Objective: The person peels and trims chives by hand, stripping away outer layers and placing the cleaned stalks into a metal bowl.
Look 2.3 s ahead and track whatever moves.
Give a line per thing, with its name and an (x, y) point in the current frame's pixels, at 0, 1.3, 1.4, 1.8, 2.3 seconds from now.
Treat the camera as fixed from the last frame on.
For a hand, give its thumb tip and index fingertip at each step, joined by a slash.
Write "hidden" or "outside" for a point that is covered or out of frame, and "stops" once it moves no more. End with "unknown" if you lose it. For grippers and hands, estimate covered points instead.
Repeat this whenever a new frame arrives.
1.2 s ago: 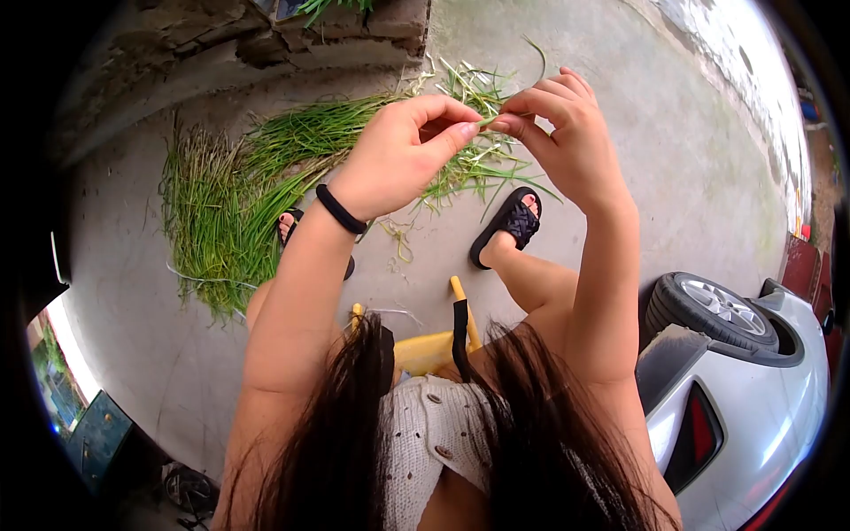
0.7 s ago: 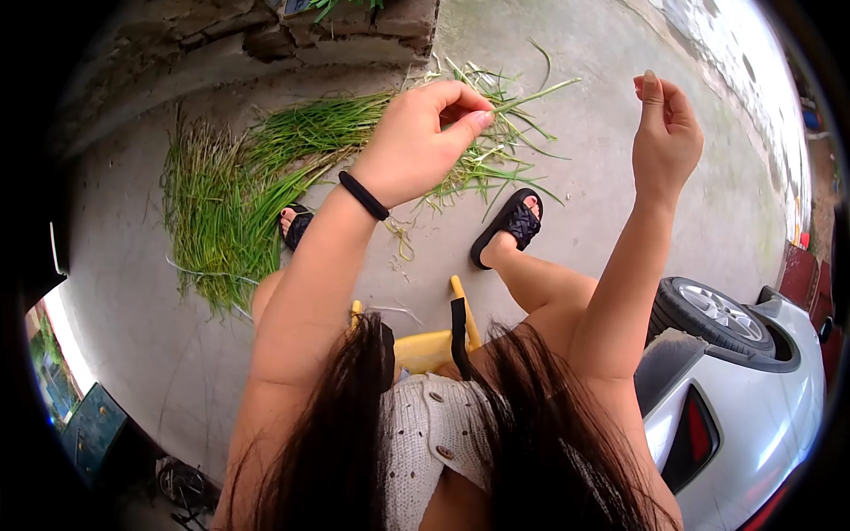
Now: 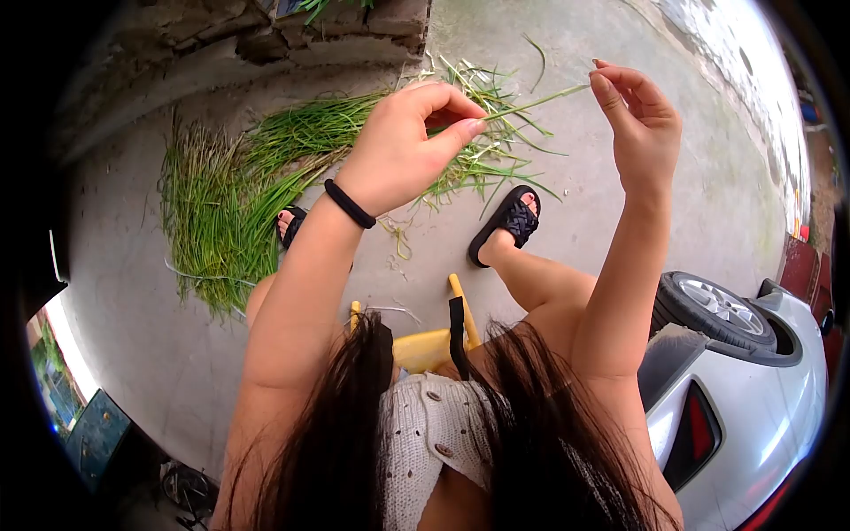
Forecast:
right hand: (595, 79)/(596, 75) (622, 74)/(613, 81) (590, 80)/(593, 85) (610, 80)/(601, 78) (560, 104)/(563, 106)

